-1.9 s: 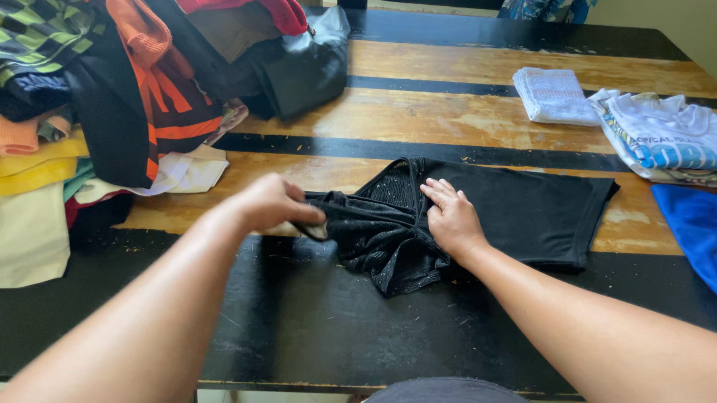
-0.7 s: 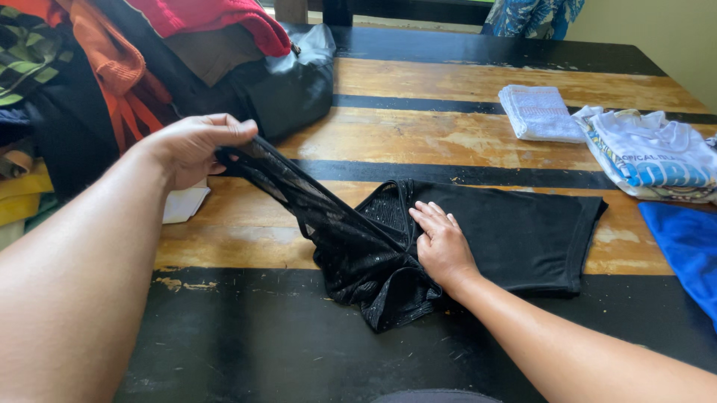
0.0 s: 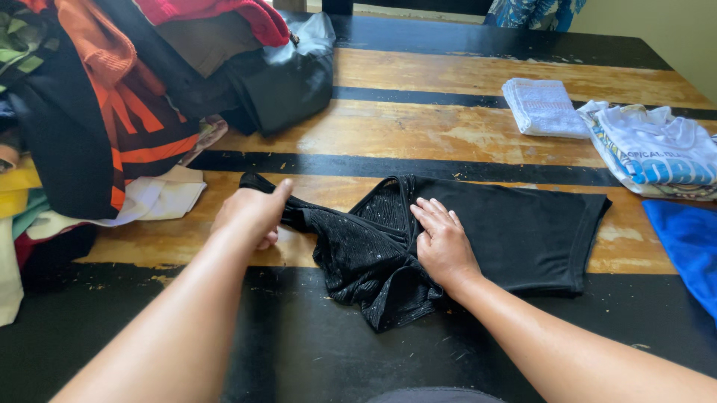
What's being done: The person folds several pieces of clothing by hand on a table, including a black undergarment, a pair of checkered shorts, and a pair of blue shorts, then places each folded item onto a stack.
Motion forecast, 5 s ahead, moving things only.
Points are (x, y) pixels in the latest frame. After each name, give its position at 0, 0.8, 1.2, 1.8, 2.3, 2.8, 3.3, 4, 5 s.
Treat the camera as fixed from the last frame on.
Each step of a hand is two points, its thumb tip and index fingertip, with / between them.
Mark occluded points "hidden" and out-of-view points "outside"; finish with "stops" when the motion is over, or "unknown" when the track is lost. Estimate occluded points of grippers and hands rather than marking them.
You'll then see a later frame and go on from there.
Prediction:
black undergarment with sparkly mesh: (448, 241) (447, 242) (438, 243) (455, 251) (463, 245) (457, 244) (457, 245) (461, 240) (458, 240)
left hand: (285, 181)/(272, 226) (307, 175)/(313, 183) (344, 152)/(340, 148) (413, 258)/(395, 215) (338, 203)/(314, 184) (353, 243)/(311, 245) (333, 219)/(332, 229) (373, 275)/(382, 248) (403, 263)/(403, 244)
right hand: (426, 231)/(413, 206) (425, 232)/(411, 207) (447, 198)/(437, 183) (468, 221)/(461, 199) (490, 221)/(484, 207) (446, 262)/(452, 222) (426, 308)/(415, 273) (426, 247)/(425, 247) (426, 256)/(427, 252)

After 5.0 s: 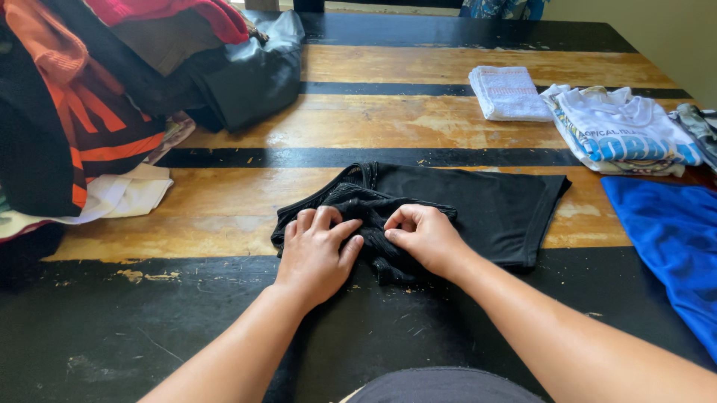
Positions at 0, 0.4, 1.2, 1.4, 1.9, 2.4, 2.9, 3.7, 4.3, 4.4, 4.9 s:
black undergarment with sparkly mesh: (417, 218) (419, 217) (446, 222) (457, 212) (454, 215) (463, 218) (452, 218) (440, 229) (455, 230) stops
left hand: (362, 242)/(363, 225) (328, 209)/(274, 211) (390, 193)/(374, 176) (442, 216)/(422, 200) (413, 199)/(403, 170) (403, 199)/(399, 170) (402, 230)/(386, 243) (352, 250)/(371, 208) (397, 275)/(426, 262) (401, 272)/(430, 260) (401, 174)/(406, 174)
right hand: (388, 236)/(390, 233) (379, 234)/(398, 194) (459, 193)/(455, 175) (466, 181)/(441, 202) (453, 229)/(458, 222) (406, 276)/(425, 221) (400, 315)/(419, 232) (468, 305)/(431, 264) (548, 259)/(487, 229) (547, 252)/(484, 226) (496, 195)/(488, 172)

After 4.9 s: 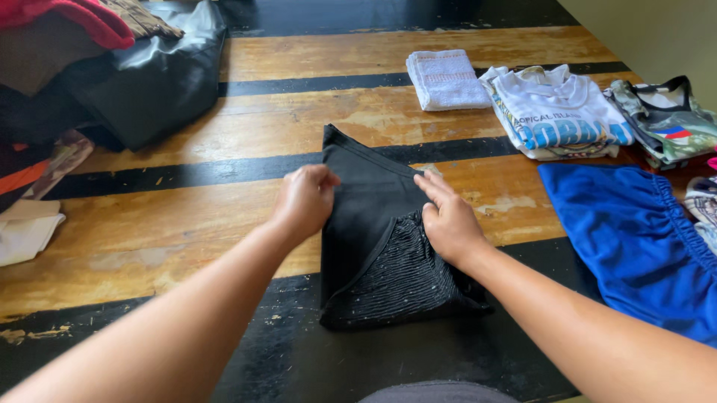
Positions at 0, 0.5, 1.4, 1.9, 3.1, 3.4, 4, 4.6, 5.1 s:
black undergarment with sparkly mesh: (387, 241) (390, 241) (393, 251) (394, 253) (399, 260) (399, 255) (384, 257) (387, 261) (386, 255)
left hand: (327, 183)/(333, 182) (336, 138)/(315, 131) (341, 216)/(351, 204) (328, 251)/(341, 247) (375, 223)/(371, 189) (374, 225)/(374, 190) (299, 173)/(303, 155) (352, 331)/(364, 291) (350, 296)/(347, 290)
right hand: (429, 199)/(417, 176) (421, 181)/(407, 178) (479, 194)/(467, 185) (456, 222)/(442, 211) (422, 186)/(412, 170) (433, 185)/(422, 186) (418, 242)/(418, 217) (410, 344)/(394, 277) (456, 289)/(421, 272)

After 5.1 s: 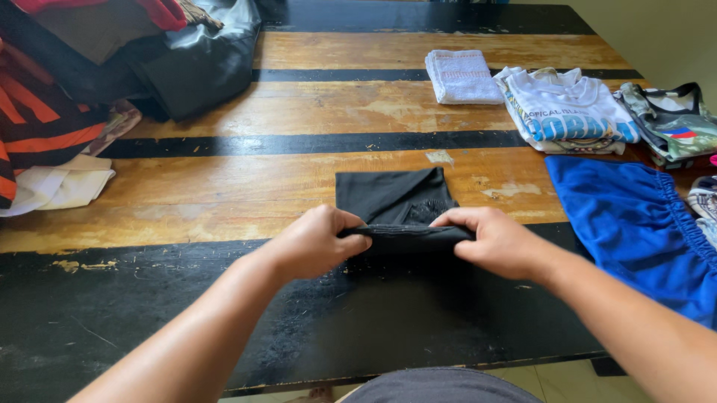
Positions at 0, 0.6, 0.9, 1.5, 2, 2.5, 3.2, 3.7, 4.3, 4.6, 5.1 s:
black undergarment with sparkly mesh: (399, 218) (401, 199) (395, 199) (395, 200) (399, 195) (398, 204) (394, 214) (390, 197) (442, 205) (612, 193) outside
left hand: (365, 245)/(362, 244) (353, 169)/(345, 176) (352, 167)/(339, 178) (341, 179)/(319, 173) (398, 200)/(389, 166) (395, 220)/(373, 178) (344, 225)/(328, 219) (324, 190)/(334, 196) (426, 192)/(427, 189) (593, 179)/(590, 169) outside
right hand: (459, 251)/(429, 236) (444, 167)/(444, 163) (441, 164)/(451, 164) (442, 166)/(459, 161) (401, 197)/(400, 167) (409, 206)/(425, 168) (438, 203)/(447, 216) (426, 197)/(417, 187) (501, 205)/(477, 198) (676, 203)/(641, 191) outside

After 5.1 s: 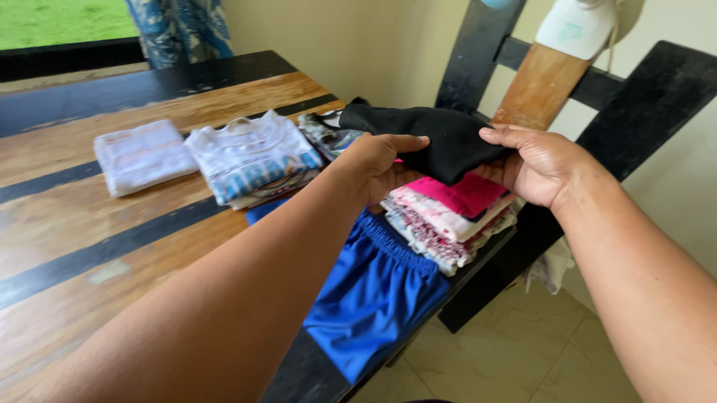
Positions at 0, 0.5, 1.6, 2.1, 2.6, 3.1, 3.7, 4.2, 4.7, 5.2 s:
black undergarment with sparkly mesh: (431, 137) (473, 150) (456, 147) (449, 156) (449, 156) hidden hidden hidden hidden hidden
left hand: (425, 141)/(424, 150) (469, 166)/(437, 154) (444, 171)/(420, 160) (408, 177)/(395, 170) (246, 215)/(253, 208) outside outside outside unknown
right hand: (485, 129)/(475, 127) (520, 159)/(513, 154) (470, 160)/(469, 142) (425, 147)/(429, 122) (242, 213)/(241, 202) outside outside outside outside outside

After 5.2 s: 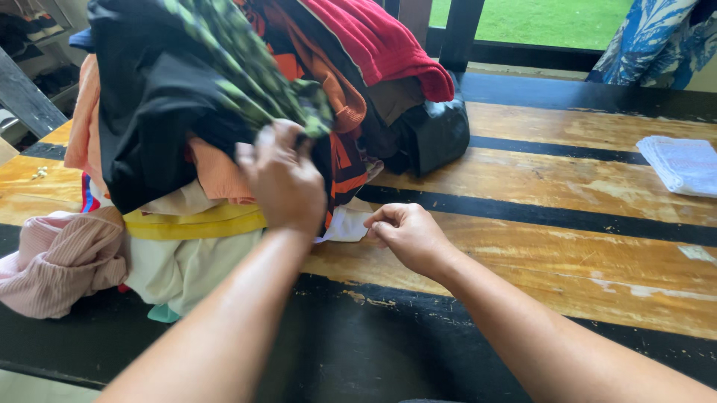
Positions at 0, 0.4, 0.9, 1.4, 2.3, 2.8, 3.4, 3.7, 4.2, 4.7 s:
green checkered and black shorts: (202, 95) (366, 229) (592, 305) (591, 304) (673, 277) (668, 277) (667, 291) (677, 290) (631, 305) (624, 260)
left hand: (305, 139)/(299, 132) (496, 219)/(494, 220) (556, 277)/(539, 261) (556, 299)/(547, 284) (706, 234)/(674, 230) (688, 208)/(669, 200) (680, 214)/(663, 224) (671, 231)/(652, 242) (630, 248)/(607, 231) (622, 181)/(610, 165)
right hand: (373, 226)/(364, 227) (474, 208)/(450, 216) outside/(710, 269) (665, 274)/(666, 257) outside outside outside outside outside outside

